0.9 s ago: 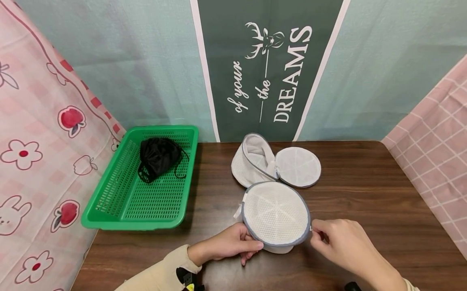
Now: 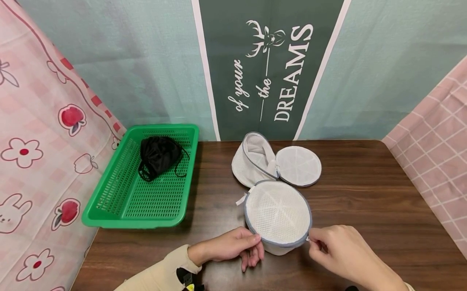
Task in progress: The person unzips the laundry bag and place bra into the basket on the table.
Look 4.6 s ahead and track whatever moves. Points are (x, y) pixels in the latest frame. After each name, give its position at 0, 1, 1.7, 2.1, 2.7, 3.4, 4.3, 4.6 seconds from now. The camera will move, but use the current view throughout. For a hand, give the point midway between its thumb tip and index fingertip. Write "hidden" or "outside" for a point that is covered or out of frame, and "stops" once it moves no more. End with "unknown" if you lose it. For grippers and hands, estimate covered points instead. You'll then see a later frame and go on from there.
left hand: (267, 252) (271, 254) (276, 259) (276, 259) (274, 260) (272, 260) (269, 259) (268, 259)
right hand: (326, 251) (310, 262) (294, 267) (292, 266) (294, 267) (296, 267) (305, 263) (312, 260)

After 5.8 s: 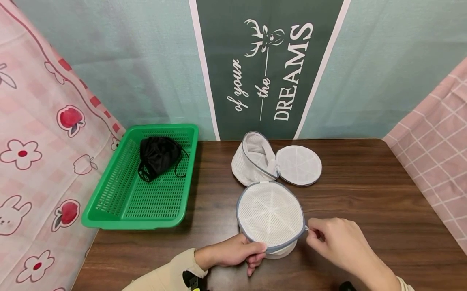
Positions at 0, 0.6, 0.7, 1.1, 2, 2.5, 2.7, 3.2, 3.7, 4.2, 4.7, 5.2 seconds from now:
left hand: (264, 259) (263, 259) (263, 258) (262, 257) (262, 252) (270, 264) (271, 264) (265, 254) (259, 251) (263, 250) (267, 257) (271, 261)
right hand: (324, 241) (326, 232) (327, 230) (328, 226) (326, 227) (324, 230) (324, 231) (324, 237) (320, 250) (314, 251) (304, 256) (294, 262)

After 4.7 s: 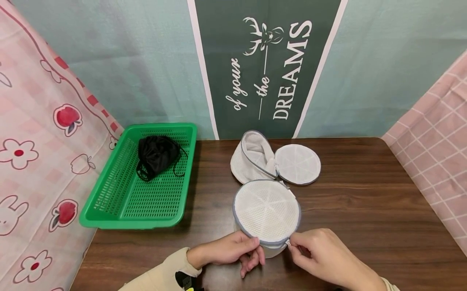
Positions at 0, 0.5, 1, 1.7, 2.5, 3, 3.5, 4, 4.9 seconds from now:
right hand: (303, 255) (293, 261) (291, 262) (292, 261) (296, 258) (305, 253) (311, 246) (317, 239) (321, 230)

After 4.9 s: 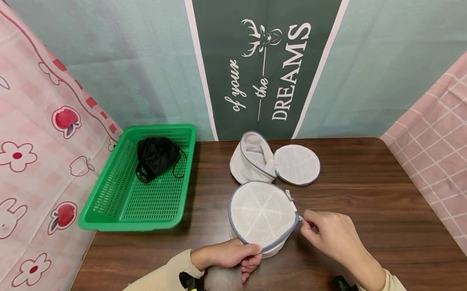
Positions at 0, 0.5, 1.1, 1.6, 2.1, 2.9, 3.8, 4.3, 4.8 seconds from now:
left hand: (259, 262) (263, 260) (251, 249) (233, 234) (236, 230) (236, 229) (240, 230) stops
right hand: (320, 230) (319, 229) (318, 228) (310, 228) (279, 244) (265, 247) stops

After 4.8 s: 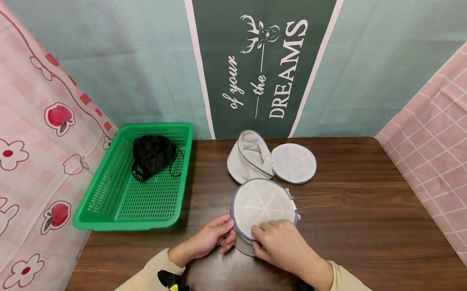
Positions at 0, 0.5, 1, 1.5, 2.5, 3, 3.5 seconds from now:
right hand: (264, 243) (265, 246) (270, 244) (283, 239) (323, 222) (349, 223) (369, 222)

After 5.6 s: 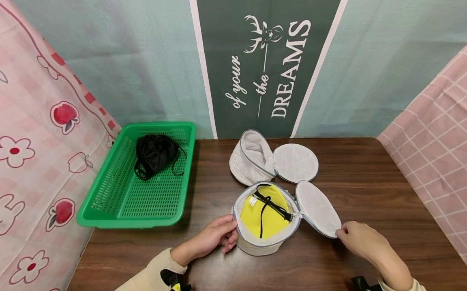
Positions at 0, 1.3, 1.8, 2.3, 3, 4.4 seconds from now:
left hand: (240, 231) (240, 230) (240, 231) (240, 231) (241, 233) (256, 210)
right hand: (348, 238) (330, 227) (306, 237) (300, 238) stops

